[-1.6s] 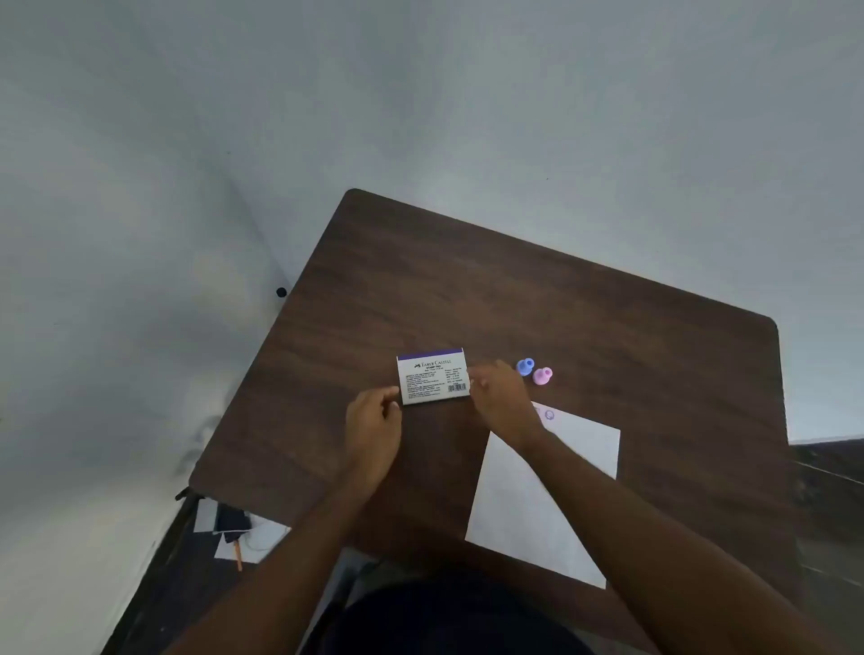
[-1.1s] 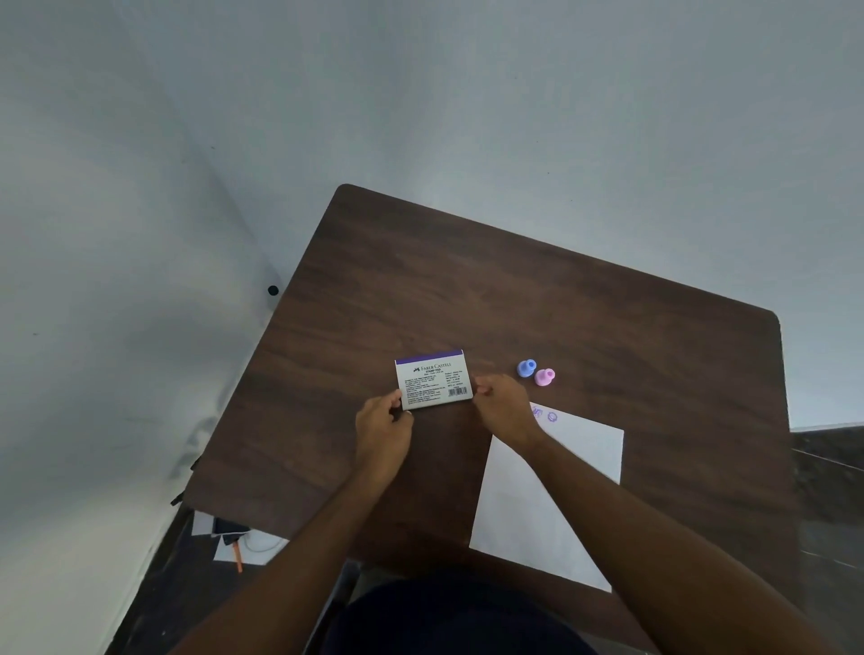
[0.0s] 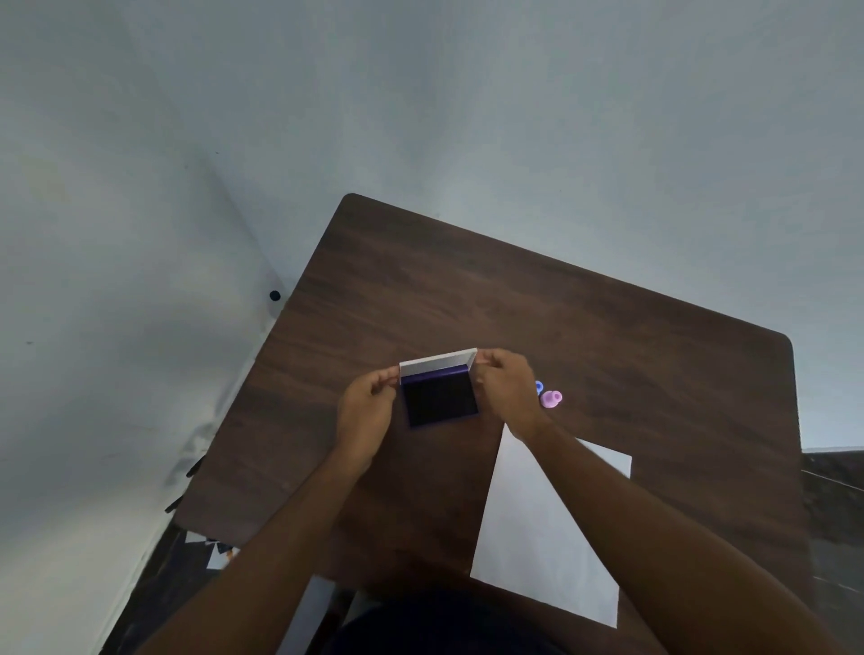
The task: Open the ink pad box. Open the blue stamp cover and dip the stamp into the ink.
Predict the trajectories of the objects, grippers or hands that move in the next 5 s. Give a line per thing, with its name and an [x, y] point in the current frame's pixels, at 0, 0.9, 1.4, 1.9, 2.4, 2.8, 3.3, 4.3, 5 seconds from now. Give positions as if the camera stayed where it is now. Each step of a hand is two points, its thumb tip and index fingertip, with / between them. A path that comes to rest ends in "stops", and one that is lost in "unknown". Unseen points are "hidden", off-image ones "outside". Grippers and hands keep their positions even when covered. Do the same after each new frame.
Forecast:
ink pad box with hinged white lid: [439, 384] [433, 368] stops
small blue stamp: [539, 388] [539, 388] [539, 388] [539, 388] [539, 388] [537, 387] [535, 375] [527, 375] [505, 380]
round blue stamp cap: [531, 393] [531, 393] [531, 393] [531, 393] [531, 393] [532, 390] [527, 378] [512, 370] [463, 381]
left hand: [387, 389]/[402, 370] [391, 355]/[397, 340] [394, 354]/[396, 343] [422, 360]/[444, 344] [488, 379]/[505, 368] [490, 379]/[506, 372] [492, 380]/[510, 370] [511, 377]/[511, 361] [461, 392]/[459, 371]
right hand: [481, 364]/[471, 365] [469, 339]/[462, 342] [470, 341]/[466, 341] [513, 340]/[512, 330] [552, 390]/[555, 383] [532, 381]/[539, 377] [533, 367]/[530, 380] [528, 373]/[522, 368] [508, 379]/[500, 372]

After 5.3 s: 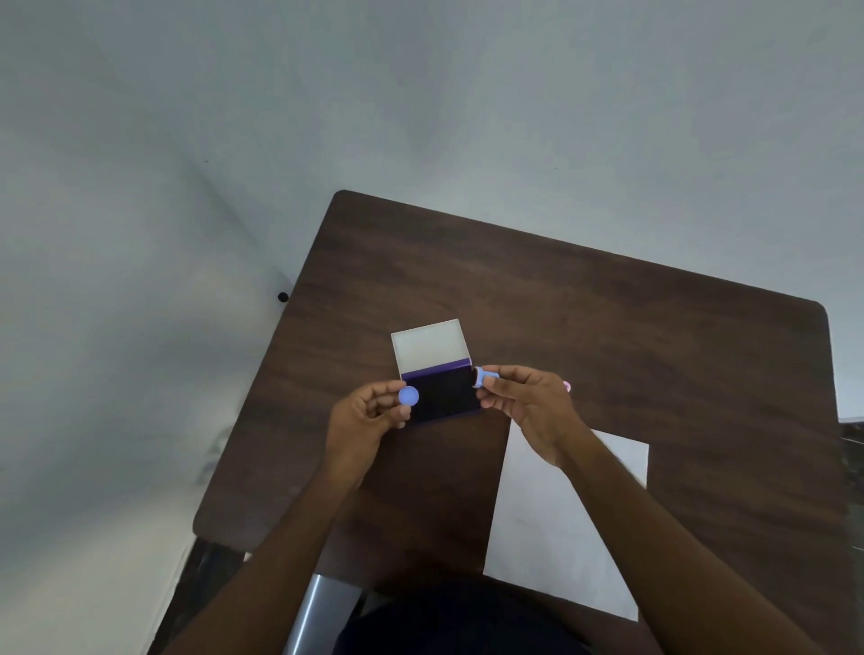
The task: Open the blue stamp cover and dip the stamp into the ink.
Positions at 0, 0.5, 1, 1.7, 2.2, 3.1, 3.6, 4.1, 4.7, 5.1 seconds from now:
small blue stamp: [485, 378] [461, 379] [456, 383] [452, 387] [445, 388] [447, 380] [452, 375] [446, 385] stops
round blue stamp cap: [408, 396] [367, 420] [377, 416] stops
left hand: [407, 409]/[403, 386] [367, 426]/[364, 412] [377, 423]/[371, 407] [369, 428]/[365, 404] [411, 413]/[402, 384] [449, 396]/[439, 362] [454, 392]/[442, 356] [449, 398]/[439, 373] [435, 425]/[410, 364] [429, 423]/[408, 366]
right hand: [489, 379]/[480, 370] [466, 381]/[459, 372] [461, 384]/[454, 375] [456, 389]/[448, 380] [453, 390]/[443, 382] [453, 382]/[429, 374] [454, 379]/[430, 366] [455, 387]/[431, 378] [451, 398]/[445, 382] [448, 411]/[442, 385]

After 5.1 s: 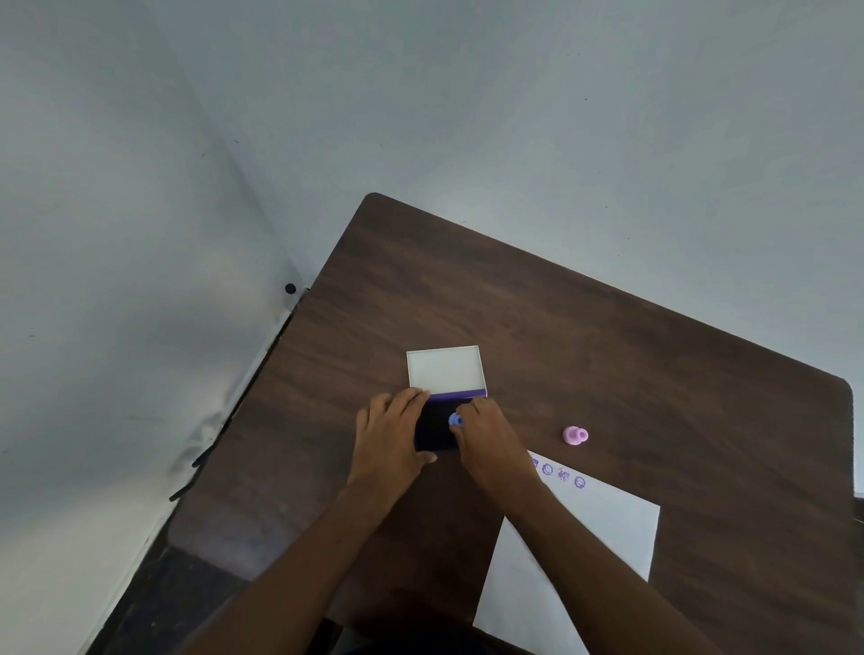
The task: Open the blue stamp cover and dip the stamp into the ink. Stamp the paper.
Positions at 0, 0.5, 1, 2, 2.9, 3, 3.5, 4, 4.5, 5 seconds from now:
small blue stamp: [456, 420] [456, 421] [456, 421] [609, 509] [603, 498] [603, 498] [599, 494] stops
left hand: [436, 454]/[422, 390] [435, 455]/[423, 391] [436, 454]/[423, 390] [566, 523]/[577, 477] [568, 533]/[582, 486] stops
right hand: [457, 443]/[453, 415] [459, 439]/[454, 412] [455, 428]/[455, 409] [600, 510]/[606, 507] [594, 501]/[601, 502] [593, 499]/[600, 498] [589, 497]/[598, 499] [591, 490]/[600, 493] stops

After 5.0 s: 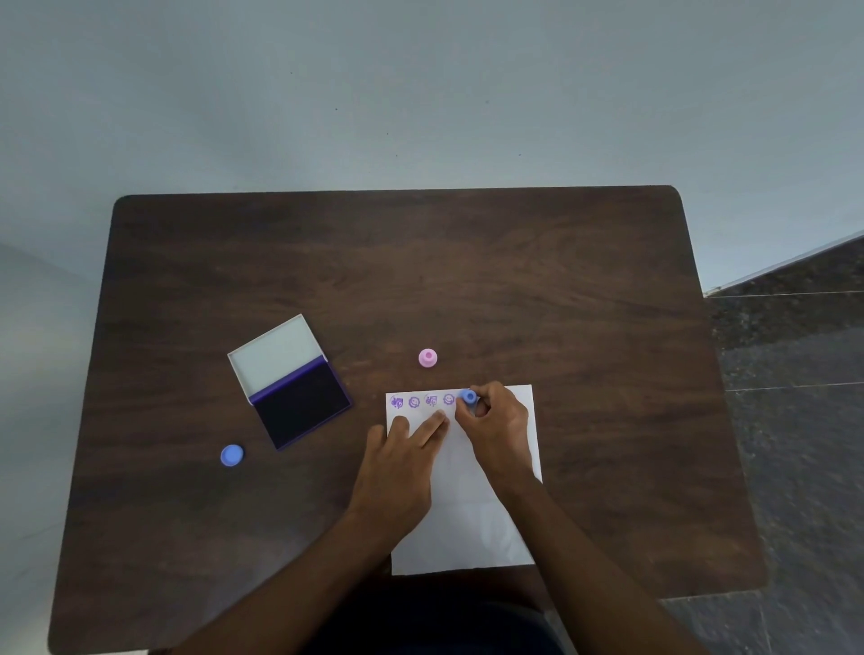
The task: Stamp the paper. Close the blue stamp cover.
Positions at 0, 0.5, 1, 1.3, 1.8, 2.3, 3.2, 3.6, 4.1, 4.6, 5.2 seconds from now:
small blue stamp: [468, 397] [499, 391] [484, 392] [482, 389] [441, 397] [336, 422] [276, 434] [269, 435] [270, 432] [266, 438] [262, 452]
left hand: [442, 456]/[443, 400] [431, 457]/[445, 404] [437, 459]/[447, 409] [439, 453]/[447, 405] [417, 454]/[421, 426] [300, 473]/[304, 447] [227, 475]/[214, 461] [241, 464]/[210, 442] [234, 470]/[225, 449] [229, 465]/[236, 441] [244, 479]/[229, 457]
right hand: [456, 400]/[473, 397] [491, 389]/[494, 396] [478, 390]/[479, 394] [475, 388]/[479, 392] [436, 396]/[438, 392] [328, 426]/[337, 413] [269, 441]/[277, 426] [264, 443]/[269, 427] [263, 440]/[268, 422] [263, 446]/[266, 428] [255, 461]/[260, 444]

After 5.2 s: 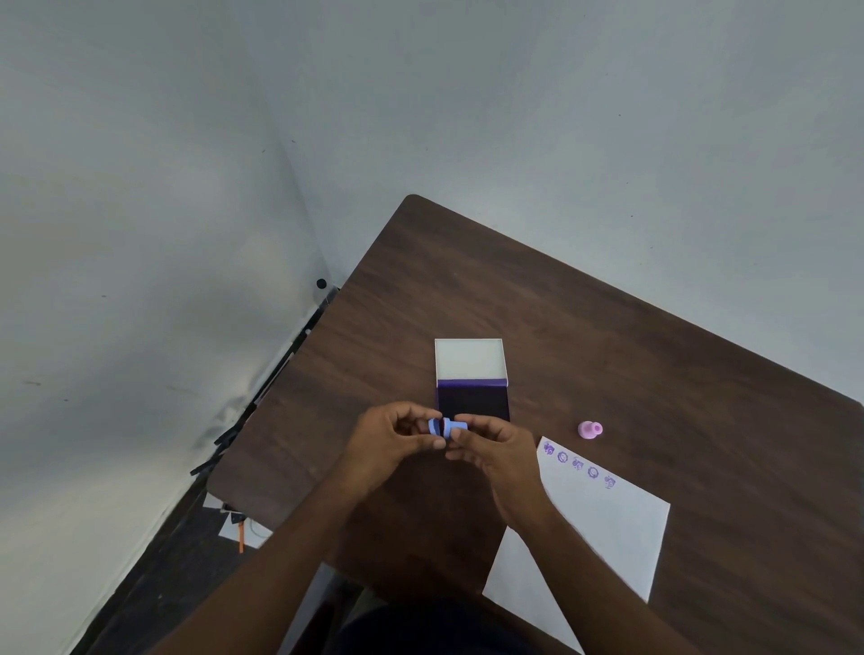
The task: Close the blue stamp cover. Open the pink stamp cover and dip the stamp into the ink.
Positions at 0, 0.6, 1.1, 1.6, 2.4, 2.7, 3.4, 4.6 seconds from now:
small blue stamp: [455, 428] [454, 428] [453, 427] [458, 436] [552, 413] [571, 408] stops
round blue stamp cap: [435, 427] [442, 426] [442, 426] [447, 436] [542, 414] [563, 409] stops
round pink stamp cap: [585, 432] [585, 432] [585, 432] [585, 432] hidden hidden hidden [565, 416]
left hand: [441, 440]/[439, 417] [445, 439]/[445, 410] [443, 440]/[443, 406] [443, 436]/[443, 419] [521, 428]/[522, 414] [542, 417]/[540, 403] [547, 425]/[547, 405] [544, 416]/[542, 411]
right hand: [452, 431]/[454, 421] [454, 431]/[454, 420] [454, 432]/[452, 422] [457, 440]/[458, 428] [548, 410]/[552, 417] [568, 402]/[571, 413] [574, 410]/[584, 400] [580, 410]/[580, 416]

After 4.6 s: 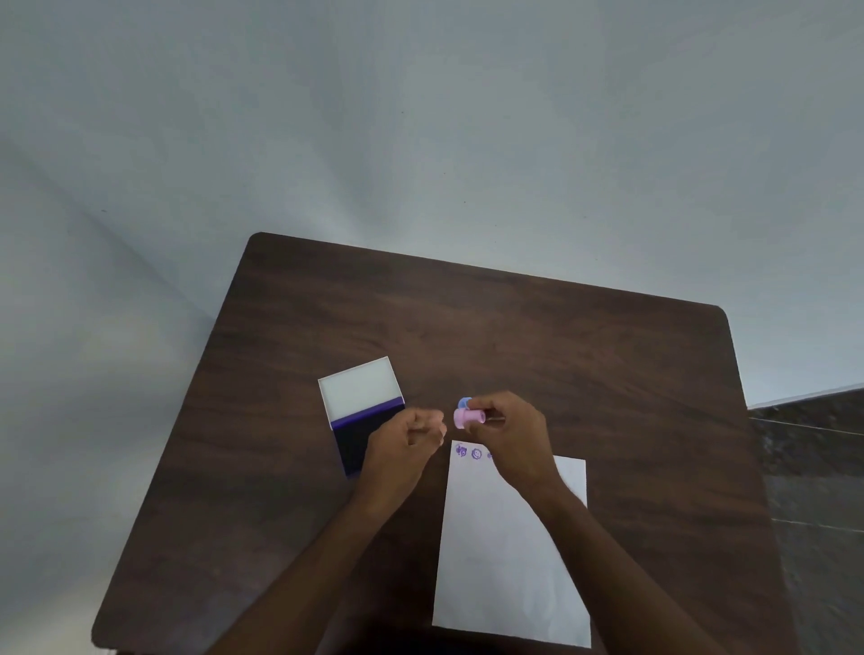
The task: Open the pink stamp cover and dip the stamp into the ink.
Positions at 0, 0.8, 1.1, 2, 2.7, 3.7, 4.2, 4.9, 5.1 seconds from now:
small pink stamp: [473, 417] [429, 433] [431, 434] [428, 428] [397, 440] [362, 441] [363, 436] [385, 428] [386, 426]
round pink stamp cap: [459, 419] [412, 437] [413, 437] [401, 435] [344, 479] [296, 485] [294, 488] hidden hidden
left hand: [436, 427]/[436, 421] [418, 444]/[414, 421] [422, 444]/[418, 422] [408, 445]/[405, 419] [354, 486]/[344, 465] [304, 492]/[289, 474] [340, 460]/[332, 442] [392, 447]/[370, 413] [392, 443]/[366, 411]
right hand: [466, 410]/[470, 415] [426, 436]/[425, 420] [426, 437]/[427, 421] [430, 430]/[426, 414] [404, 445]/[396, 427] [369, 444]/[361, 427] [372, 441]/[360, 424] [386, 440]/[370, 421] [391, 437]/[368, 418]

